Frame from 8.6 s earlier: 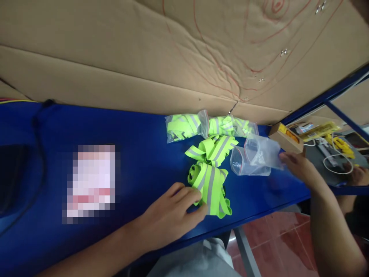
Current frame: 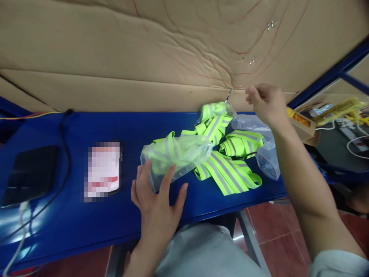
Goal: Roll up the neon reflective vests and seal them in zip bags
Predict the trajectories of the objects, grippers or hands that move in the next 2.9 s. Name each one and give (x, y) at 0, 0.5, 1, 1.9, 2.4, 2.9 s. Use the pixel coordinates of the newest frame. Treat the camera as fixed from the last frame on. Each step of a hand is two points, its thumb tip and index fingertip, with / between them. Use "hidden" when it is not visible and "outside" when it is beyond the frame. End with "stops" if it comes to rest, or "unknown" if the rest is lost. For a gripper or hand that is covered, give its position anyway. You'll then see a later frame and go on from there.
neon reflective vest: (214, 111) (215, 106) (191, 161) (201, 154) stops
clear zip bag: (175, 158) (171, 179) (149, 197) stops
clear zip bag: (217, 112) (217, 104) (184, 162) (203, 155) (201, 153) (205, 155)
left hand: (183, 185)/(178, 167) (169, 204)/(169, 201) (158, 193)/(173, 165) (201, 184)/(208, 179) (198, 178)/(203, 177) (197, 175)/(201, 175)
right hand: (241, 94)/(239, 105) (223, 98)/(226, 89) (186, 224)/(178, 214) (211, 168)/(211, 177) (206, 172)/(207, 175) (206, 173)/(212, 180)

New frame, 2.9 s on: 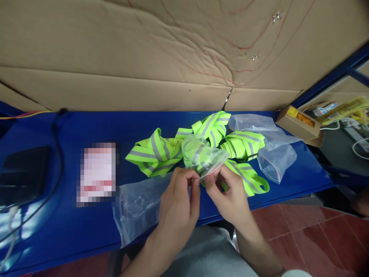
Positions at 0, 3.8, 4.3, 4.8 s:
clear zip bag: (277, 162) hidden (142, 109) (157, 123)
clear zip bag: (261, 128) hidden (139, 102) hidden
clear zip bag: (141, 206) hidden outside hidden
clear zip bag: (204, 158) hidden outside hidden

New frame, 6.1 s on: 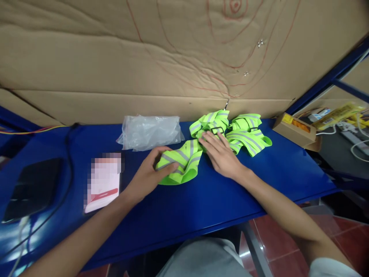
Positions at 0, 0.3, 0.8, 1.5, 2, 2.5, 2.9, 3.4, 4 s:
neon reflective vest: (180, 163) (176, 175) (185, 189) (183, 183) (185, 192) (179, 198) (180, 202) (189, 198) (183, 204)
left hand: (180, 162)/(172, 153) (167, 155)/(167, 154) (174, 193)/(192, 170) (167, 166)/(168, 157) (185, 186)/(181, 164) (175, 174)/(174, 167) (175, 170)/(172, 162) (184, 201)/(184, 178) (182, 191)/(186, 183)
right hand: (205, 155)/(196, 141) (201, 175)/(196, 176) (200, 201)/(190, 205) (203, 178)/(201, 159) (205, 169)/(205, 165) (202, 176)/(194, 154) (207, 161)/(202, 157) (206, 164)/(202, 163) (195, 213)/(186, 202)

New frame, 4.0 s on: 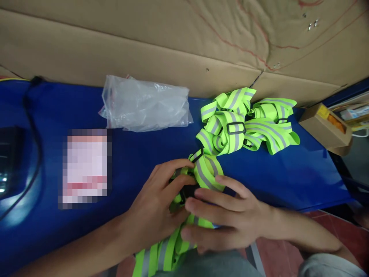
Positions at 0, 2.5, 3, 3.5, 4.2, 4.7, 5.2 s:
neon reflective vest: (187, 204) hidden hidden (239, 229) (231, 237) hidden (230, 190)

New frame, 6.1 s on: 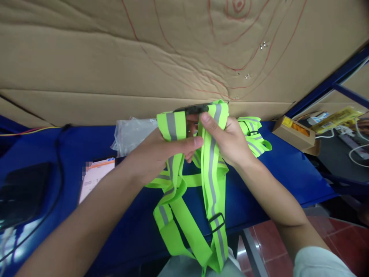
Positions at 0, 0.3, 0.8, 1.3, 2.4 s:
left hand: (207, 142)/(197, 140) (207, 133)/(210, 126) (208, 140)/(208, 129) (216, 154)/(215, 146) (192, 122)/(204, 124)
right hand: (198, 114)/(187, 123) (199, 117)/(182, 124) (193, 137)/(220, 148) (190, 141)/(189, 132) (199, 130)/(200, 94)

